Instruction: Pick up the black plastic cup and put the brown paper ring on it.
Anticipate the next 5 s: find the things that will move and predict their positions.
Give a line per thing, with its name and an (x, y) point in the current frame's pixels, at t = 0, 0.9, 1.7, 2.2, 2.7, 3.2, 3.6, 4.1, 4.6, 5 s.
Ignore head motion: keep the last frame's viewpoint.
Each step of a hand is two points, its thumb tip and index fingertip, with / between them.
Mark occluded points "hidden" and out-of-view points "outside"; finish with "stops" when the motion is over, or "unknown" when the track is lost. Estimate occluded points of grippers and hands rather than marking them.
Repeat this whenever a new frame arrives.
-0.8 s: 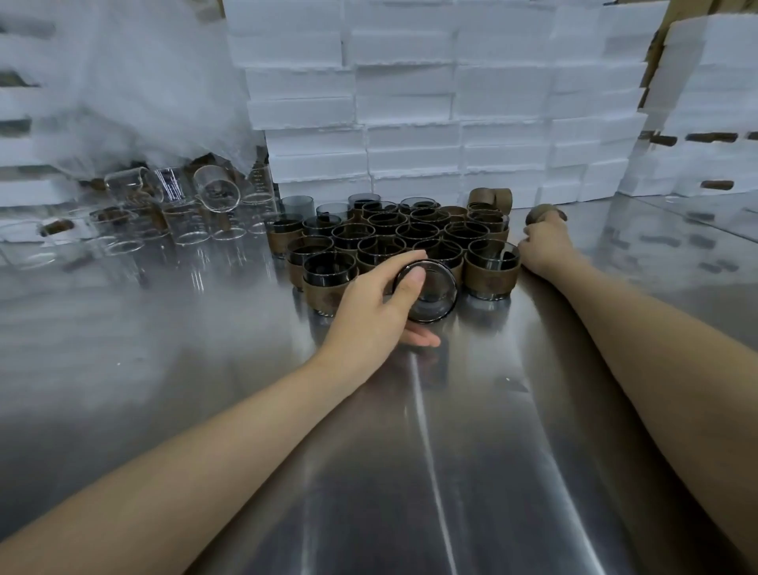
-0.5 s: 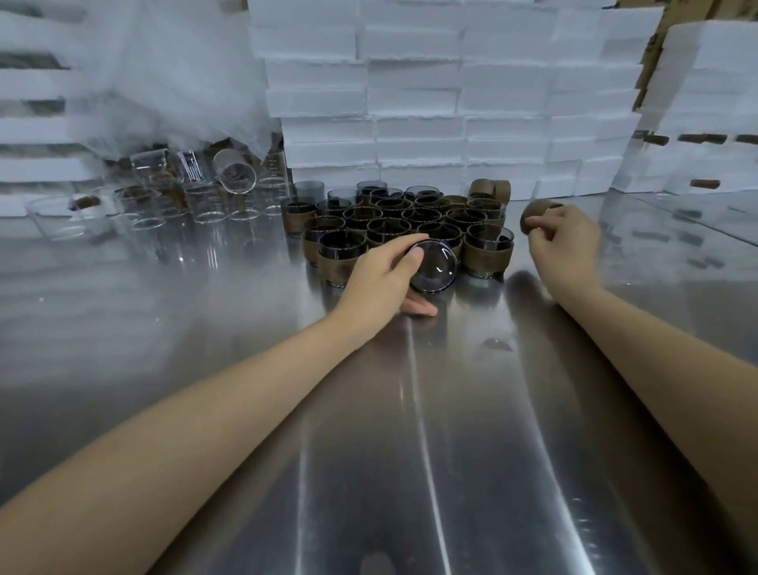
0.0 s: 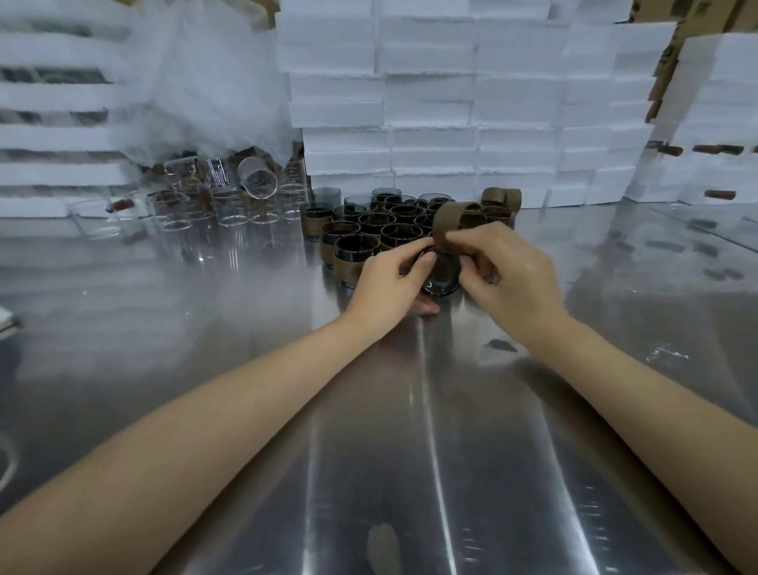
black translucent cup: (436, 272) (448, 273) (445, 267) (447, 272) (443, 275) (442, 264) (445, 255) (449, 255) (447, 254) (443, 264)
brown paper ring: (458, 225) (453, 272) (447, 265) (450, 271) (445, 277) (442, 263) (445, 254) (449, 256) (447, 247) (443, 264)
left hand: (430, 255)/(444, 235) (423, 256)/(441, 237) (439, 276)/(437, 237) (438, 284)/(464, 242) (430, 287)/(453, 246) (432, 264)/(444, 245) (423, 237)/(447, 261) (422, 239)/(443, 264) (452, 275)/(437, 233) (452, 293)/(422, 236)
right hand: (468, 258)/(451, 228) (465, 250)/(475, 256) (467, 258)/(445, 236) (474, 265)/(448, 239) (470, 272)/(442, 241) (457, 247)/(438, 258) (470, 237)/(434, 249) (481, 232)/(431, 247) (447, 283)/(455, 231) (441, 295)/(475, 248)

